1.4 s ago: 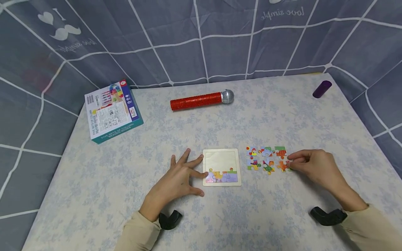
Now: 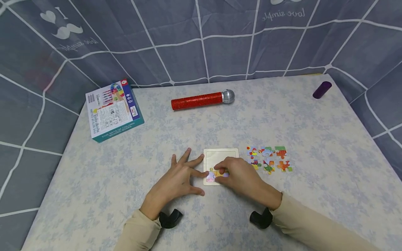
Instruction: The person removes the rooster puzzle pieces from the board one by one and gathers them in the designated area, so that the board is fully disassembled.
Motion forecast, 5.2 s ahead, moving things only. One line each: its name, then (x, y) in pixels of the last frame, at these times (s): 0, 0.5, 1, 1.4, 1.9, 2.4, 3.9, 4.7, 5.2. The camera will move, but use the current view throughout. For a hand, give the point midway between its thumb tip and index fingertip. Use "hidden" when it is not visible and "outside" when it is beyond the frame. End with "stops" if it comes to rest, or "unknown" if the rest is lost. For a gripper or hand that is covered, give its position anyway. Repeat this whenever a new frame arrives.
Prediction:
lavender and pink corner puzzle piece: (210, 176) (211, 176) (211, 176) (211, 176) (211, 180) (235, 180) (254, 181) hidden hidden
left hand: (204, 185) (202, 171) (203, 171) unknown
right hand: (215, 175) (213, 177) (214, 178) (214, 177) (214, 178) (237, 179) (253, 177) (226, 177) (226, 178)

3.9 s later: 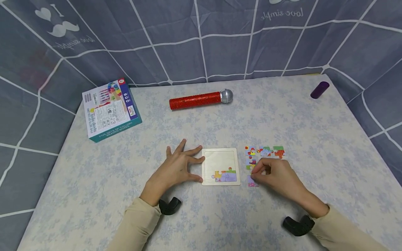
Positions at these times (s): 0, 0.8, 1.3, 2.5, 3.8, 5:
yellow and lavender puzzle piece: (219, 176) (219, 176) (219, 176) (230, 177) (268, 180) hidden
right hand: (252, 176) (224, 177) (225, 178) (234, 176) (272, 179) (232, 171)

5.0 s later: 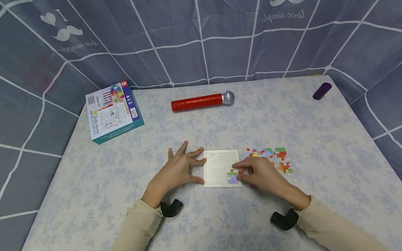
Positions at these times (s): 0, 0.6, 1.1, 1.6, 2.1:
green and lavender corner puzzle piece: (232, 178) (233, 178) (233, 178) (256, 177) hidden
right hand: (234, 173) (232, 175) (232, 173) (255, 172) unknown

